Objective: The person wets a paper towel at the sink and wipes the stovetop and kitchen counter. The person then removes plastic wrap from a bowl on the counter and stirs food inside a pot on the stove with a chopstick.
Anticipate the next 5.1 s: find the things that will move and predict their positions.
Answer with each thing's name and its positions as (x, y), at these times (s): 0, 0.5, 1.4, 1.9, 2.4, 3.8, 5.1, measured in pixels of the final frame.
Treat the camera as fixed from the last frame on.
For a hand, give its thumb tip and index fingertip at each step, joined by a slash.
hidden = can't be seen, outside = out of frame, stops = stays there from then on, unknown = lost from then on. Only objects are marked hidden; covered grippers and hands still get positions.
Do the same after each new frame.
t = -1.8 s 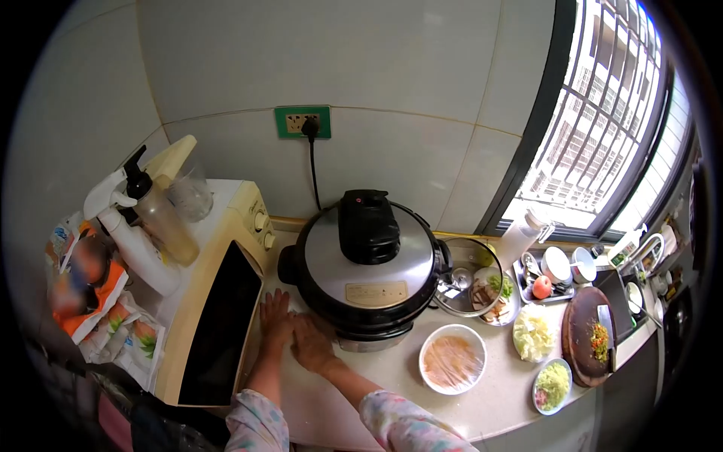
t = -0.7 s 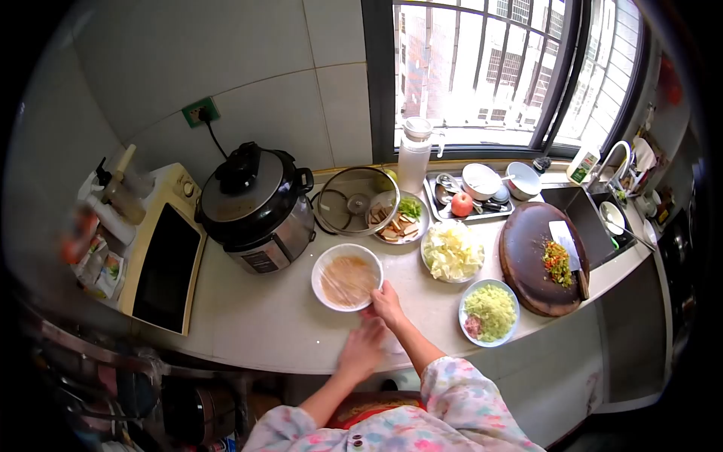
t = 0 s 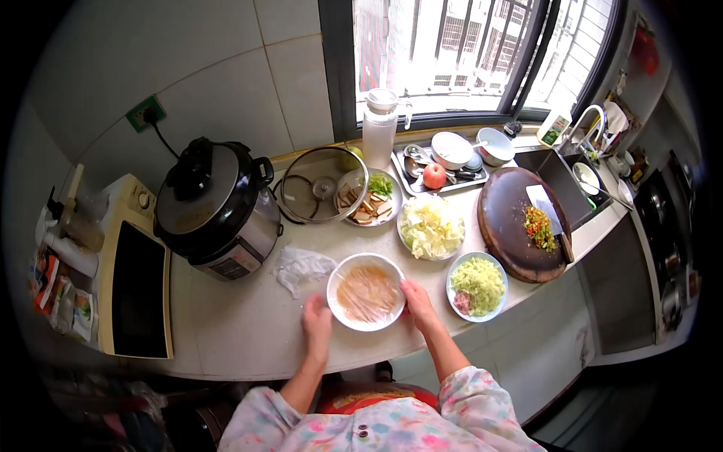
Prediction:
white bowl of orange-brown food: (366, 292) (366, 290) (357, 298) (365, 299) (367, 297) hidden (349, 266)
clear plastic wrap: (366, 292) (362, 291) (382, 290) (397, 301) (420, 284) outside hidden
left hand: (322, 302)/(318, 291) (325, 315)/(328, 311) (429, 297)/(428, 285) (439, 340)/(439, 328) (362, 325)/(358, 312) outside (324, 302)/(322, 291)
right hand: (404, 279)/(394, 283) (398, 292)/(389, 292) (390, 306)/(387, 296) (412, 299)/(408, 299) (442, 273)/(438, 273) outside (401, 359)/(400, 352)

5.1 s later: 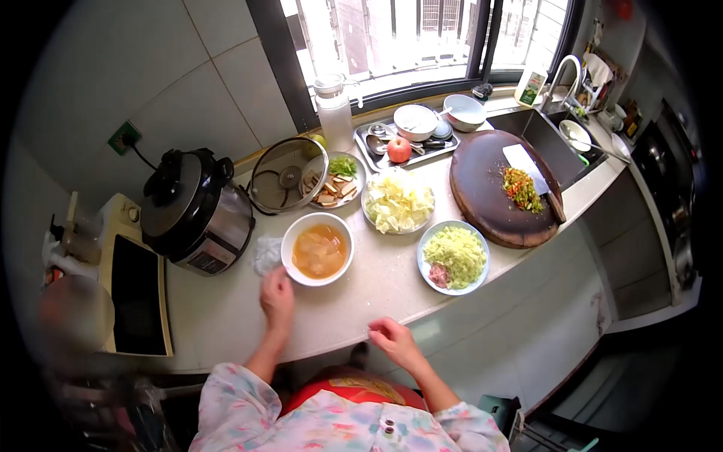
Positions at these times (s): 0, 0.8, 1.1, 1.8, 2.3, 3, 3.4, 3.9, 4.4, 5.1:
white paper towel: (268, 254) (389, 268) (397, 268) (357, 320) (540, 286) (559, 199) (577, 187) (612, 186) (612, 180) (604, 150)
left hand: (292, 281)/(290, 271) (372, 271)/(373, 255) (387, 282)/(387, 266) (352, 326)/(351, 312) (543, 288)/(544, 279) (563, 208)/(561, 198) (581, 196)/(579, 185) (621, 185)/(619, 182) (617, 170)/(618, 174) (581, 139)/(579, 134)
right hand: (373, 334)/(374, 327) (397, 303)/(397, 294) (420, 319)/(419, 308) (359, 334)/(358, 326) (540, 295)/(541, 285) (571, 219)/(570, 207) (592, 196)/(589, 190) (619, 188)/(618, 187) (625, 175)/(624, 175) (618, 151)/(617, 148)

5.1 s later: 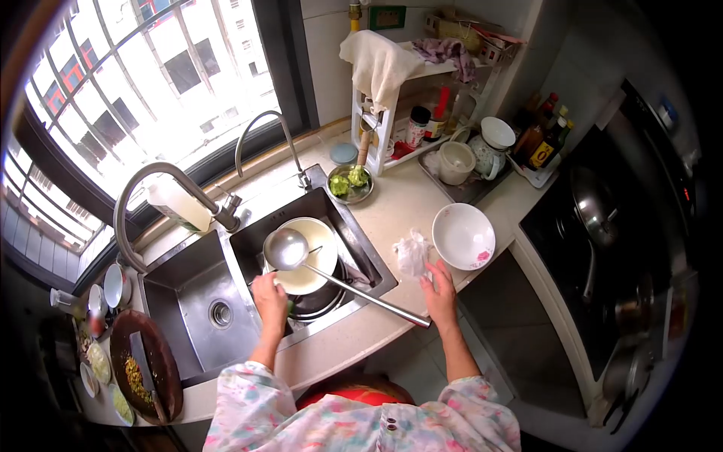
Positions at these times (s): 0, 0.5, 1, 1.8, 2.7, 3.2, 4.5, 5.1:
black chopstick: (296, 261) (261, 302) (487, 358) hidden (661, 307) (661, 312) (656, 303) (651, 310)
left hand: (278, 286)/(275, 276) (240, 316)/(241, 314) (528, 373)/(528, 362) (607, 335)/(610, 320) (592, 317)/(597, 308) unknown
right hand: (425, 279)/(430, 266) (383, 316)/(385, 299) (516, 387)/(516, 374) (655, 364)/(654, 359) (671, 303)/(666, 306) (671, 308)/(666, 314) (665, 299)/(661, 303) (660, 307)/(656, 313)

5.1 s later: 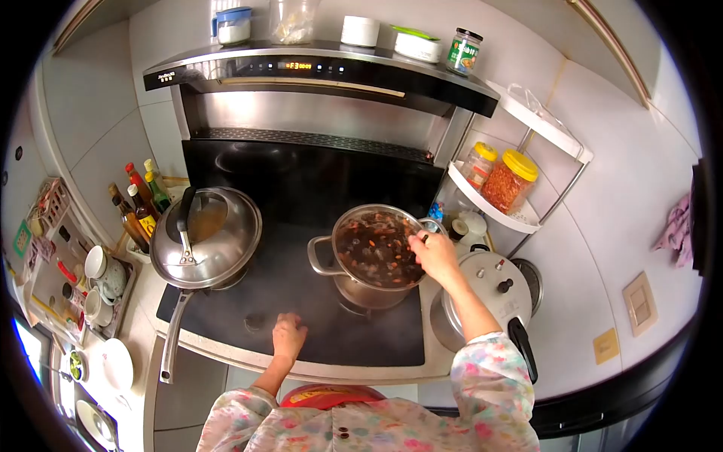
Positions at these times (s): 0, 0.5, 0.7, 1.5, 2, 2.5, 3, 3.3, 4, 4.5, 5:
black chopstick: (411, 244) (408, 227) (413, 241) (426, 228) (412, 236) (412, 247) (399, 224) (394, 243) (415, 243) (398, 228) (394, 241)
right hand: (412, 236)/(416, 246) (415, 215)/(413, 225) (417, 229)/(420, 242) (433, 217)/(437, 224) (409, 226)/(408, 237) (412, 234)/(415, 244) (398, 217)/(398, 224) (387, 236)/(387, 248) (422, 228)/(423, 238) (413, 209)/(412, 219) (408, 216)/(411, 228)

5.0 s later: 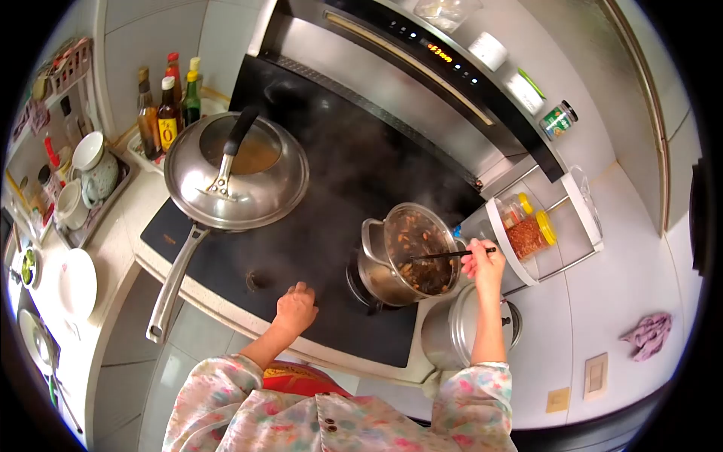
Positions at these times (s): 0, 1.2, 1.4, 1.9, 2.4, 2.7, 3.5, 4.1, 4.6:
black chopstick: (451, 254) (496, 277) (483, 279) (486, 265) (489, 279) (480, 248) (476, 238) (474, 239) (498, 255)
left hand: (314, 308)/(310, 298) (376, 285)/(378, 268) (496, 160)/(500, 147) (555, 97)/(559, 89) (324, 288)/(326, 279) (315, 316)/(314, 311) (327, 310)/(328, 301) (326, 318)/(326, 303) (318, 316)/(321, 298)
right hand: (475, 239)/(469, 249) (505, 267)/(497, 273) (494, 266)/(486, 274) (502, 257)/(495, 264) (504, 269)/(494, 276) (496, 244)/(487, 250) (489, 234)/(481, 240) (485, 236)/(478, 241) (514, 250)/(505, 260)

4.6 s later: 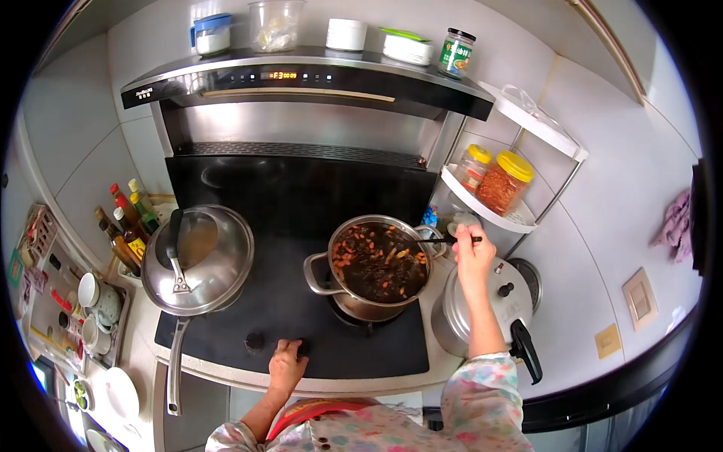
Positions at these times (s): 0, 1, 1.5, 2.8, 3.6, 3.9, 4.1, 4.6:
black chopstick: (444, 240) (443, 263) (427, 271) (417, 297) (401, 276) (381, 244) (398, 248) (426, 264)
right hand: (459, 226)/(457, 240) (450, 252)/(447, 263) (425, 263)/(426, 265) (425, 290)/(424, 297) (402, 271)/(408, 277) (379, 240)/(382, 242) (397, 248)/(401, 250) (427, 256)/(429, 265)

